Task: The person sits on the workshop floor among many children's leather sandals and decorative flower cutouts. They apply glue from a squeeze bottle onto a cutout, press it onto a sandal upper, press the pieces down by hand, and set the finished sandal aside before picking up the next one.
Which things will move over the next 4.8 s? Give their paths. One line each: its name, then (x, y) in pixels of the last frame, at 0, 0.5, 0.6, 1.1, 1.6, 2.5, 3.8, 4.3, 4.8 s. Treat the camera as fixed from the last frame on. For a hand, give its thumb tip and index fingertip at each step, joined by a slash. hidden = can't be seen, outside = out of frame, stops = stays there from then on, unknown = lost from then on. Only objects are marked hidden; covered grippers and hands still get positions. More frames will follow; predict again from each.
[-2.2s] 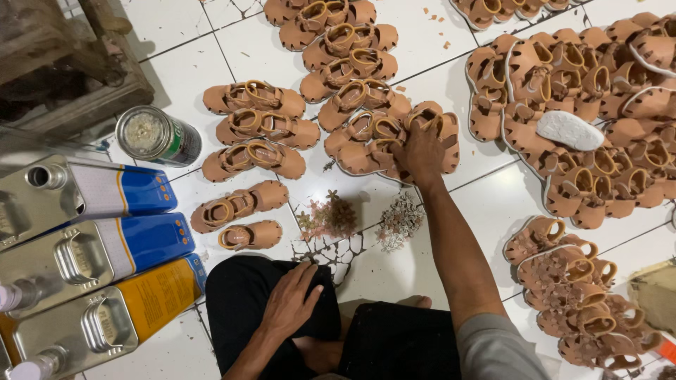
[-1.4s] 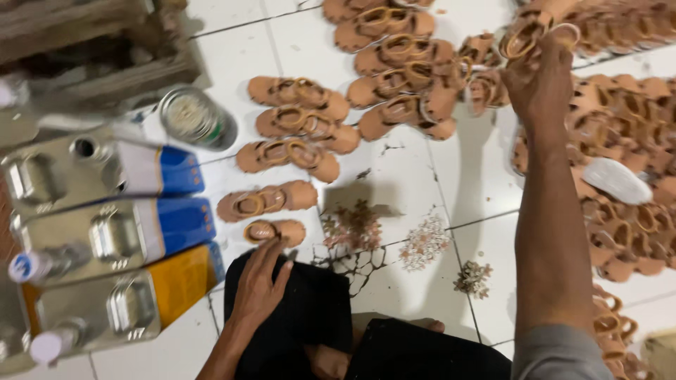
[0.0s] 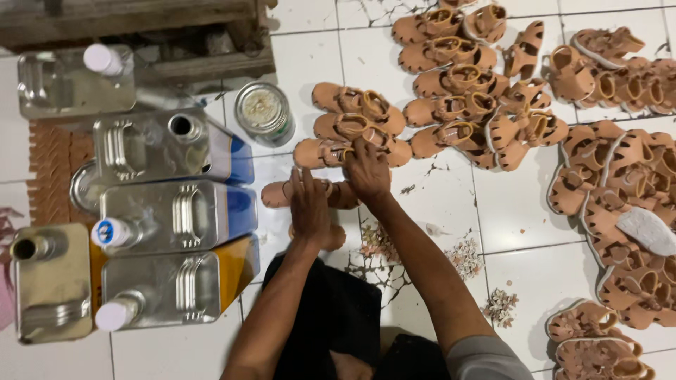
tan child's sandal: (325, 235) (325, 235) (325, 235) (325, 235) (322, 233) (411, 334) (310, 309) (328, 293) (375, 305)
bunch of tan sandals: (355, 129) (370, 71) stops
pair of tan sandals: (309, 194) (351, 142) (346, 135) (356, 94) (355, 105) stops
pile of tan flower cutouts: (378, 243) (378, 243) (378, 243) (388, 234) (396, 248) (396, 248) (396, 248) (400, 206) (395, 205)
left hand: (325, 194)/(317, 179) (347, 146)/(349, 128) (348, 140)/(354, 119) (349, 123)/(343, 80) (309, 238)/(316, 215) (385, 295)/(404, 284) (274, 267)/(313, 257) (297, 264)/(327, 262) (343, 267)/(371, 273)
right hand: (347, 164)/(353, 158) (385, 87)/(390, 61) (385, 102)/(394, 66) (404, 242)/(414, 225) (396, 304)/(399, 289) (454, 308)/(459, 279) (372, 280)/(394, 255) (370, 214)/(380, 189) (434, 241)/(477, 241)

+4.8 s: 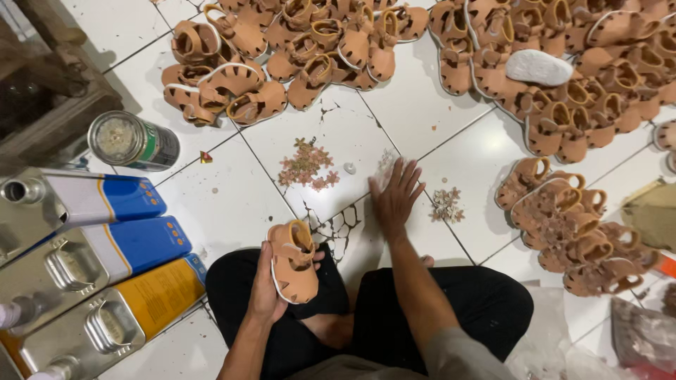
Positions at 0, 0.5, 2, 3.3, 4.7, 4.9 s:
tan child's sandal: (294, 261) (315, 253) (316, 230) (344, 207) (341, 213) (342, 213)
white glue squeeze bottle: (350, 168) (350, 168) (402, 241) (402, 280) stops
pile of small pale flower cutouts: (391, 171) (389, 144) stops
small pile of gray flower cutouts: (446, 205) (449, 200) (444, 154) stops
left hand: (265, 243)/(304, 235) (285, 232)/(326, 228) (285, 205)/(331, 196) (316, 189)/(352, 183) (315, 195)/(347, 184) (315, 195)/(349, 187)
right hand: (366, 179)/(403, 158) (436, 187)/(476, 190) (404, 245)/(399, 238) (407, 280)/(414, 271) (404, 281)/(409, 271) (403, 278)/(408, 268)

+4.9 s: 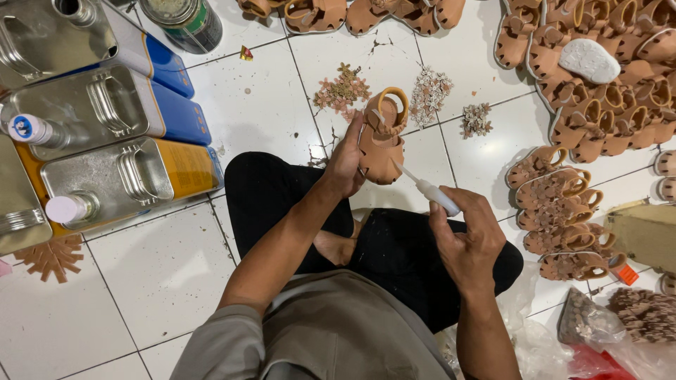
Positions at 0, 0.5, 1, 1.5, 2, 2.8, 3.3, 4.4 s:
tan child's sandal: (382, 136) (380, 137) (379, 137) (378, 138) (348, 140) (327, 139) (322, 140) (357, 140)
white glue squeeze bottle: (435, 195) (436, 193) (434, 194) (438, 193) (427, 149) (398, 98) stops
tan flower cutout: hidden hidden hidden hidden hidden (365, 117) (367, 117) (368, 166)
left hand: (357, 116)/(387, 120) (356, 117)/(382, 119) (354, 117)/(382, 120) (353, 118)/(382, 120) (324, 118)/(360, 127) (302, 119)/(338, 124) (296, 123)/(332, 128) (329, 120)/(367, 129)
right hand: (435, 199)/(445, 188) (432, 198)/(444, 188) (431, 201)/(444, 191) (434, 195)/(450, 189) (415, 154)/(420, 151) (369, 123)/(375, 120) (368, 117)/(374, 124) (371, 169)/(372, 171)

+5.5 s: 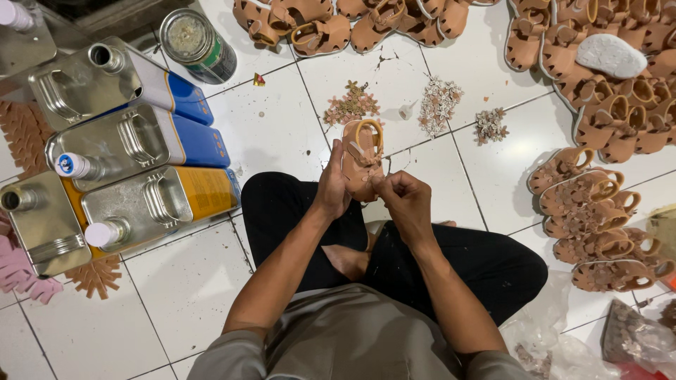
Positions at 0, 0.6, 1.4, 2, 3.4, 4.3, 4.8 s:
tan child's sandal: (362, 159) (372, 173) (382, 185) (385, 189) (391, 188) (379, 174) (379, 178)
tan flower cutout: (372, 179) (379, 189) (382, 207) (383, 209) (394, 208) (391, 197) (392, 201)
left hand: (335, 143)/(368, 145) (353, 149)/(377, 158) (373, 153)/(393, 177) (376, 160)/(393, 177) (378, 160)/(398, 172) (355, 152)/(382, 155) (357, 155)/(382, 161)
right hand: (376, 179)/(379, 192) (382, 195)/(377, 185) (380, 210)/(376, 210) (387, 216)/(382, 214) (387, 214)/(385, 216) (401, 203)/(404, 200) (398, 205)/(404, 198)

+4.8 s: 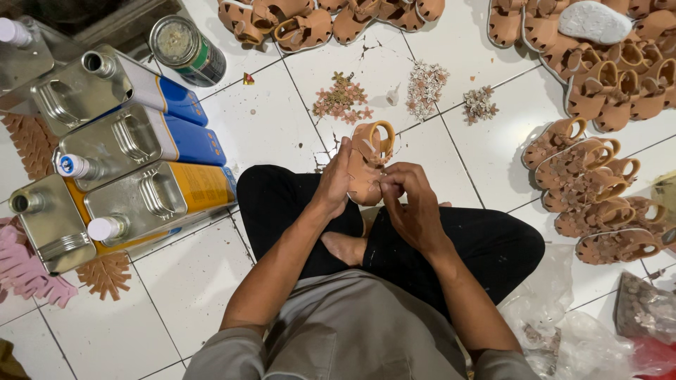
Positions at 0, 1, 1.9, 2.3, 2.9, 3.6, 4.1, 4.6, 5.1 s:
tan child's sandal: (368, 163) (371, 157) (369, 162) (364, 162) (341, 146) (344, 148) (350, 164) (352, 169) (354, 171)
white glue squeeze bottle: (393, 95) (393, 95) (393, 95) (393, 95) (397, 101) (422, 146) (406, 173) (397, 172) (397, 172)
tan flower cutout: (377, 179) (384, 177) (376, 182) (366, 177) (343, 159) hidden hidden hidden hidden
left hand: (343, 140)/(370, 146) (344, 140)/(370, 147) (345, 145)/(371, 152) (340, 142)/(372, 150) (316, 128)/(348, 130) (320, 131)/(332, 134) (330, 147)/(340, 141) (333, 150)/(342, 145) (335, 150)/(344, 147)
right hand: (383, 183)/(387, 176) (392, 176)/(390, 179) (375, 189)/(382, 181) (413, 165)/(413, 166) (389, 110)/(407, 94) (423, 155)/(423, 147) (410, 179)/(416, 165) (403, 178)/(408, 164) (402, 178)/(409, 165)

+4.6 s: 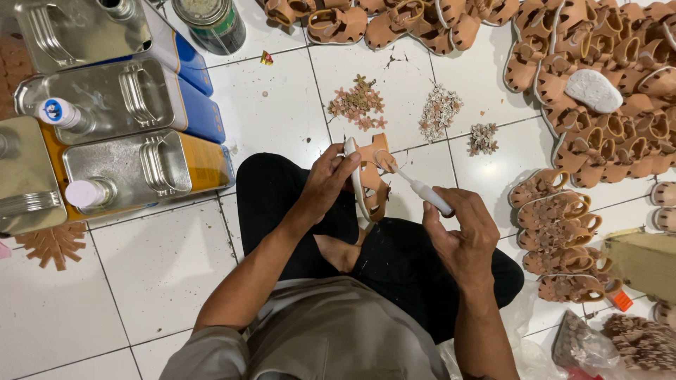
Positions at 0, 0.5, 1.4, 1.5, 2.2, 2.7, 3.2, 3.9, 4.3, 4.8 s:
left hand: (357, 156)/(361, 152) (359, 157)/(363, 154) (362, 159)/(365, 162) stops
right hand: (428, 201)/(438, 189) (427, 201)/(438, 190) (434, 205)/(443, 199) (436, 206)/(446, 198) (431, 205)/(440, 196) (432, 207)/(441, 197) (436, 206)/(433, 204) (433, 205)/(437, 201) stops

